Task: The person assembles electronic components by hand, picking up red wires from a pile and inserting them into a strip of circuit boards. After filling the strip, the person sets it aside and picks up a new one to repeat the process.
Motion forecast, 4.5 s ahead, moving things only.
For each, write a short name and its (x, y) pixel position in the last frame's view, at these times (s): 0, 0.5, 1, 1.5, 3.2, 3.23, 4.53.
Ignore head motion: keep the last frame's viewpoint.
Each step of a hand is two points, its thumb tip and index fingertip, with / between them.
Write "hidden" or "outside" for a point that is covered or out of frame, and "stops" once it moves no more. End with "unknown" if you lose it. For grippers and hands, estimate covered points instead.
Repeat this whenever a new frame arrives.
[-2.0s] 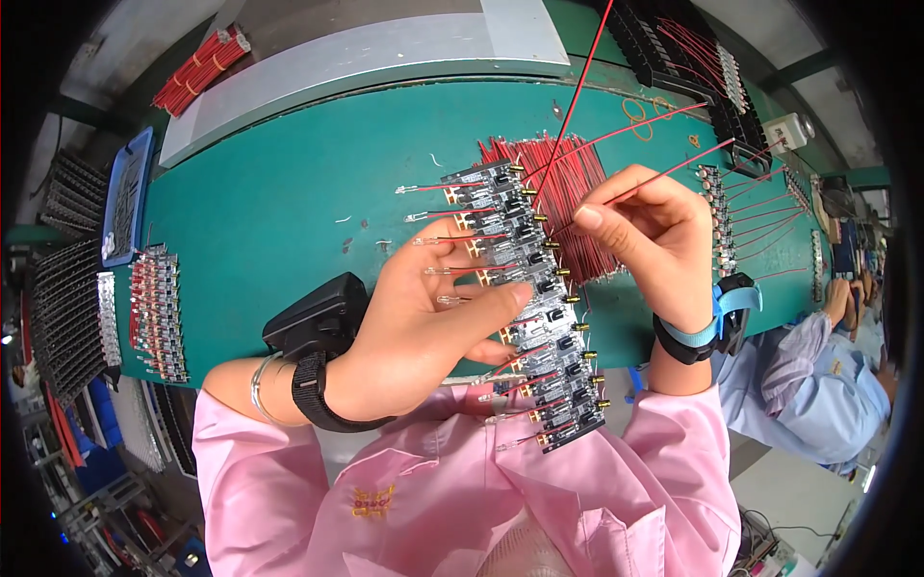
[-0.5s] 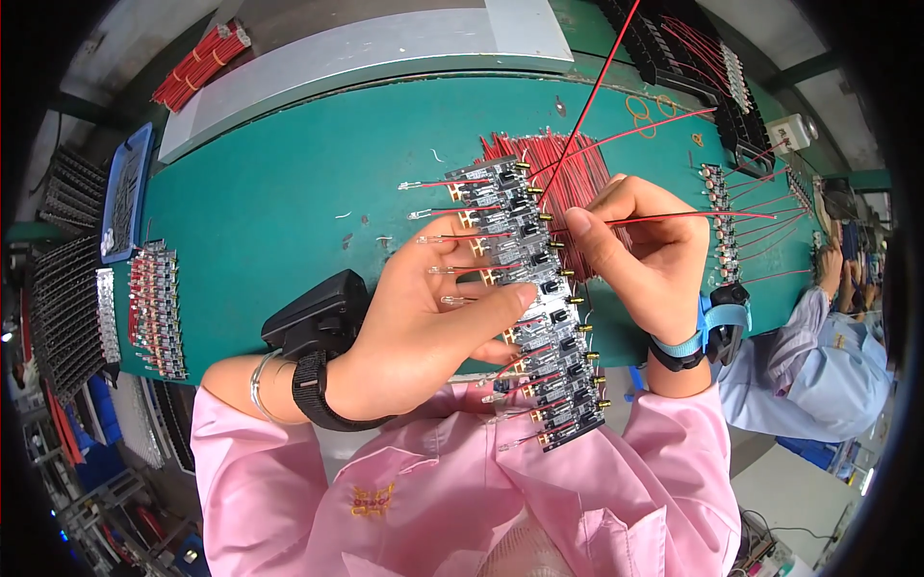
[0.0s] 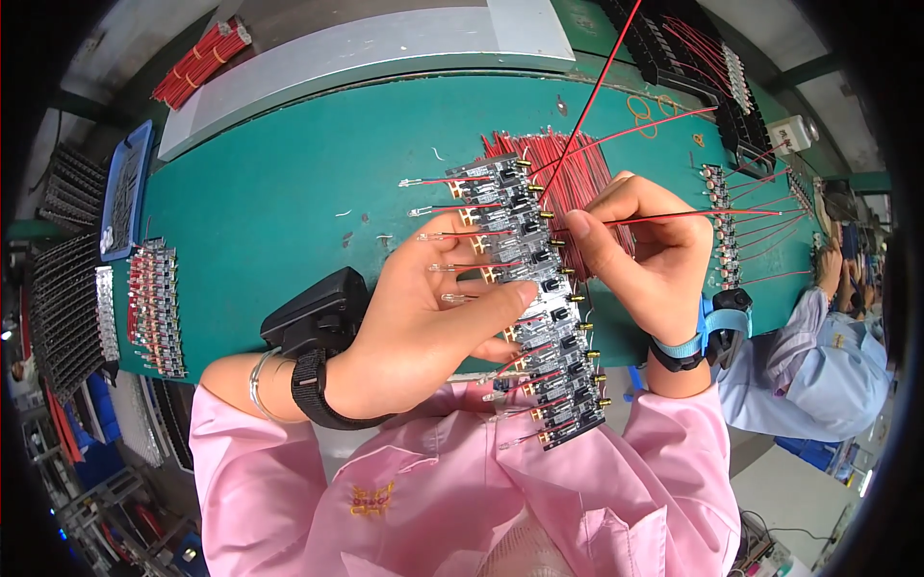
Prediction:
strip of circuit boards: (540, 297) (538, 295) (537, 293) (537, 293) (538, 296) (539, 297) (497, 297)
red and black wire: (673, 213) (679, 222) (680, 229) (667, 208) (657, 185) (657, 185) (599, 153)
right hand: (571, 221)/(586, 230) (576, 221)/(591, 224) (576, 224)/(591, 223) (566, 224)/(585, 223) (611, 189)/(598, 176) (613, 189)/(599, 174) (562, 286)/(534, 265)

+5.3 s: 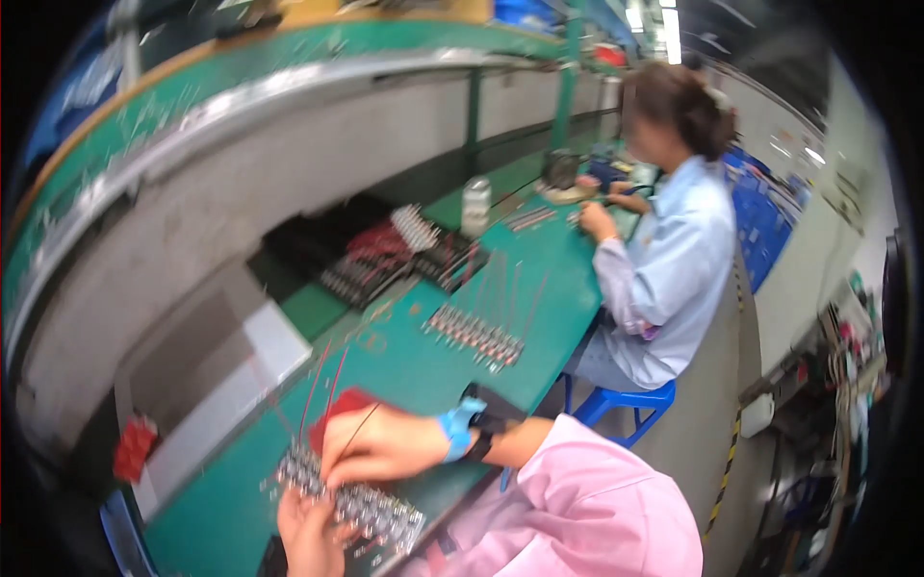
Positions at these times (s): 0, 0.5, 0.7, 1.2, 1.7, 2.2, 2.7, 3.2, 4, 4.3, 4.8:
strip of circuit boards: (351, 503) (353, 471) (350, 474) (351, 473) (354, 474) (355, 472) (351, 468) stops
red and black wire: (333, 392) (349, 381) (347, 391) (349, 395) (356, 397) (354, 399) stops
red and black wire: (354, 436) (363, 388) (366, 399) (369, 401) (374, 404) (369, 401) (378, 406) (379, 408) (372, 402) (373, 400) (384, 405)
left hand: (333, 486)/(320, 461) (342, 474)/(326, 456) (341, 476)/(325, 458) (343, 476)/(327, 459) (348, 476)/(332, 457) (351, 479)/(330, 453) (347, 476)/(327, 453) stops
right hand: (341, 475)/(336, 468) (354, 419)/(348, 413) (360, 433)/(359, 422) (363, 442)/(362, 430) stops

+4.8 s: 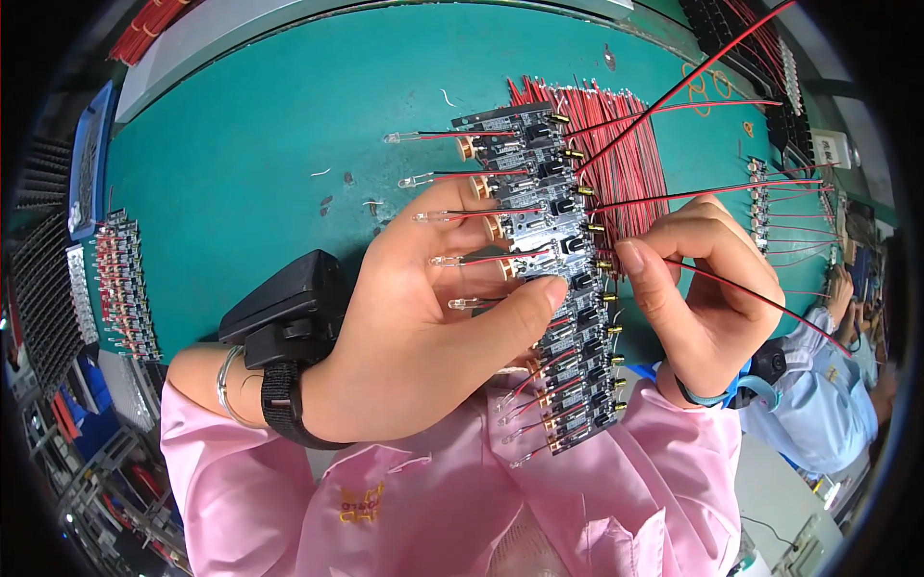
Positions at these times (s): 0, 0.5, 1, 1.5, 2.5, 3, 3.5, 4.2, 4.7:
red and black wire: (709, 196) (703, 198) (689, 205) (688, 165) (684, 158) (681, 142) (676, 134) (683, 153) (685, 153)
red and black wire: (736, 286) (727, 304) (722, 313) (725, 167) (722, 161) (714, 141) (708, 129) (725, 159) (726, 162)
red and black wire: hidden hidden hidden hidden (692, 143) (702, 169) (706, 195) (717, 232) (727, 241)
right hand: (631, 256)/(651, 247) (624, 257)/(644, 251) (613, 259)/(635, 256) (638, 238)/(656, 218) (681, 186)/(679, 197) (675, 204)/(672, 207) (679, 192)/(676, 202) (625, 247)/(640, 237) (625, 251)/(640, 245)

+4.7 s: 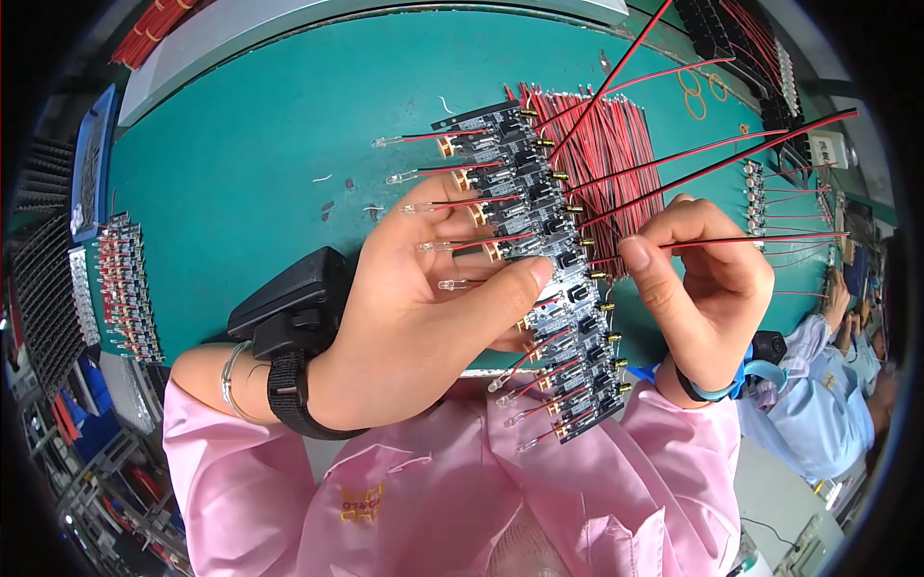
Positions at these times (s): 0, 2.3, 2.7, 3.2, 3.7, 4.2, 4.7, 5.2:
strip of circuit boards: (552, 267) (554, 266) (551, 268) (545, 262) (546, 263) (545, 261) (540, 254) (539, 250)
red and black wire: (679, 156) (677, 160) (680, 178) (666, 152) (670, 154) (684, 149) (674, 133) (668, 129)
red and black wire: (719, 163) (718, 177) (720, 202) (706, 165) (709, 167) (716, 159) (709, 131) (706, 130)
red and black wire: (722, 241) (729, 276) (729, 283) (709, 220) (709, 223) (715, 215) (715, 195) (710, 189)
red and black wire: hidden hidden hidden hidden hidden (681, 133) (729, 193) (720, 237)
left hand: (543, 269)/(511, 191) (541, 270)/(516, 176) (542, 282)/(516, 184) (537, 262)/(504, 175) (540, 264)/(502, 174) (539, 262)/(503, 167) (538, 250)/(502, 173) (526, 246)/(497, 168)
right hand: (622, 252)/(636, 246) (614, 271)/(636, 263) (604, 277)/(627, 266) (623, 247)/(637, 216) (629, 231)/(636, 224) (670, 222)/(665, 214) (667, 239)/(667, 228) (617, 272)/(634, 247)

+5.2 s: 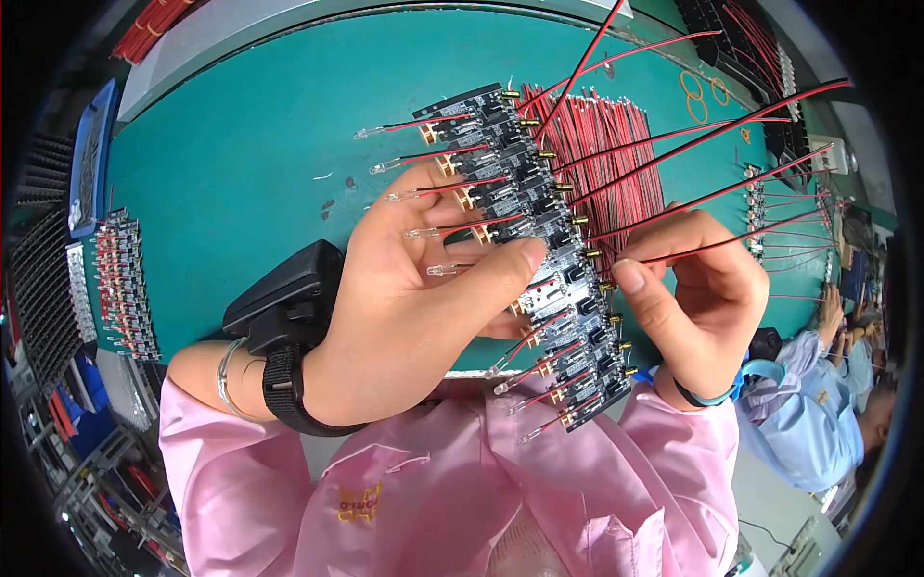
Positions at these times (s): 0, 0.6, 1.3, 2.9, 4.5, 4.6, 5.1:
red and black wire: (710, 136) (706, 136) (702, 141) (708, 138) (693, 120) stops
red and black wire: (722, 242) (722, 261) (713, 259) (721, 243) (714, 224) stops
red and black wire: hidden hidden hidden (689, 178) (744, 289) (744, 296) (750, 328)
right hand: (619, 275)/(636, 251) (622, 274)/(639, 265) (610, 281)/(628, 259) (675, 203)/(669, 191) (638, 291)/(656, 284) (638, 297)/(653, 285) (640, 301)/(657, 289)

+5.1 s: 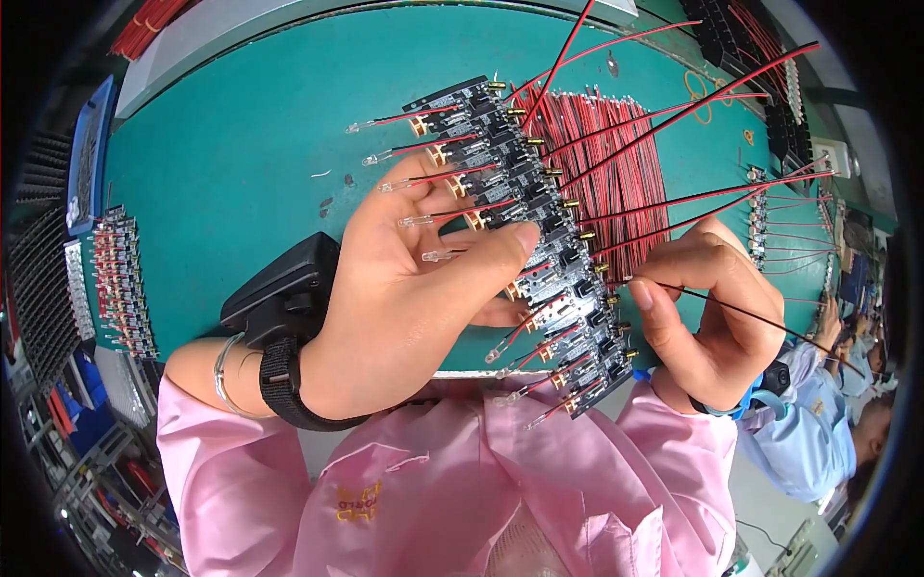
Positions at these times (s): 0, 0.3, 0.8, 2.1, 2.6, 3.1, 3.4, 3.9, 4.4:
strip of circuit boards: (537, 241) (535, 239) (539, 244) (532, 236) (531, 233) (529, 230) stops
red and black wire: (657, 113) (654, 111) (661, 115) (645, 92) (640, 91) (636, 89) (634, 88) (631, 85) (626, 89)
red and black wire: (689, 110) (687, 109) (692, 109) (669, 84) (666, 82) (662, 81) stops
red and black wire: (705, 195) (702, 193) (711, 194) (700, 168) (696, 164) (692, 160) (690, 157) stops
red and black wire: (710, 213) (708, 210) (713, 215) (708, 187) (705, 183) (701, 179) (699, 176) (696, 173) (691, 173)
red and black wire: (748, 313) (748, 317) (738, 265) (736, 241) (735, 241) (734, 240) (734, 240) (732, 260) (727, 255)
red and black wire: hidden hidden hidden (738, 200) (746, 275) (751, 265) (748, 248) (749, 275) (741, 272)
right hand: (637, 288)/(654, 275) (641, 291)/(658, 274) (648, 255)/(666, 233) (703, 218)/(707, 206) (675, 275)/(700, 250) (644, 293)/(663, 272) (634, 288)/(649, 272) (631, 293)/(643, 277) (622, 294)/(635, 274)

